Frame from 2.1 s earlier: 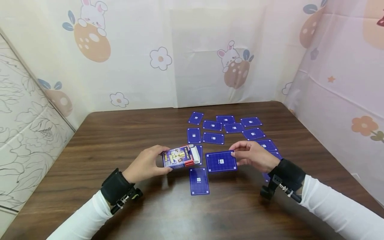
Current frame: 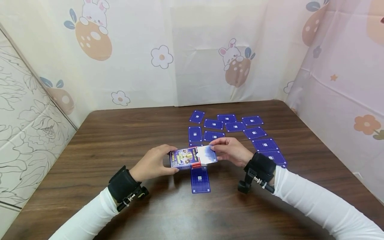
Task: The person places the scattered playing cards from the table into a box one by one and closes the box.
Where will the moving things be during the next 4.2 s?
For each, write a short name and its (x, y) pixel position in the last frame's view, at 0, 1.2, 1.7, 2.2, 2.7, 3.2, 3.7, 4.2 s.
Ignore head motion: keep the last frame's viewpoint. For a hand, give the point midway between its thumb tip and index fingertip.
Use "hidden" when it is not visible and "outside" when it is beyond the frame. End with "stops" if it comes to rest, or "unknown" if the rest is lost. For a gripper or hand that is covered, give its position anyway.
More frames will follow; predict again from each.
colorful card box: (185, 158) (186, 158) (187, 159) (187, 159) (181, 158) (177, 156) stops
left hand: (183, 161) (184, 162) (185, 162) (185, 162) (179, 161) (175, 160) stops
right hand: (217, 147) (214, 153) (209, 154) (208, 156) (215, 154) (205, 176) (200, 173) (202, 173)

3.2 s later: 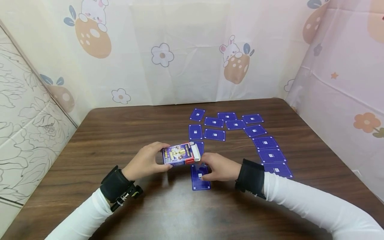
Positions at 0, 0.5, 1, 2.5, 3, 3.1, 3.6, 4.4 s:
blue playing card: (200, 177) (200, 176) (200, 176) (208, 167) (216, 137) (215, 138) (208, 142) (204, 144)
right hand: (205, 173) (201, 170) (203, 170) (221, 158) (234, 135) (233, 135) (227, 140) (222, 142)

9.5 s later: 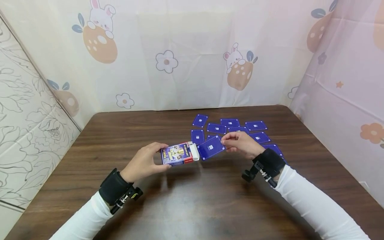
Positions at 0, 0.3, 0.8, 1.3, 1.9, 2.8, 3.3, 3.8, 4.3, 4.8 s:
colorful card box: (177, 154) (177, 154) (177, 154) (177, 154) (181, 155) (186, 156) (188, 158) (184, 157) stops
blue playing card: (211, 147) (211, 139) (206, 145) (205, 146) (203, 150) (202, 153) hidden hidden hidden hidden
left hand: (174, 158) (174, 158) (174, 158) (175, 158) (179, 159) (184, 160) (185, 161) (181, 160) stops
right hand: (228, 143) (230, 137) (226, 142) (225, 145) (220, 149) (211, 152) (209, 156) (219, 142) (229, 140) (229, 141)

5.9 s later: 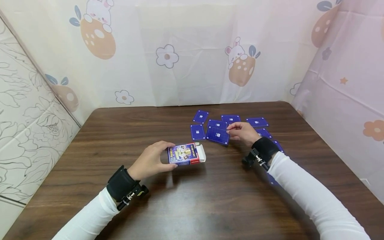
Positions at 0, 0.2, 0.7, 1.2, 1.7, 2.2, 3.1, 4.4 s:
blue playing card: (218, 135) (218, 135) (216, 140) (214, 145) (211, 152) (209, 153) (204, 151) hidden
right hand: (233, 132) (234, 131) (233, 132) (230, 138) (226, 143) (222, 143) (220, 145) (207, 147)

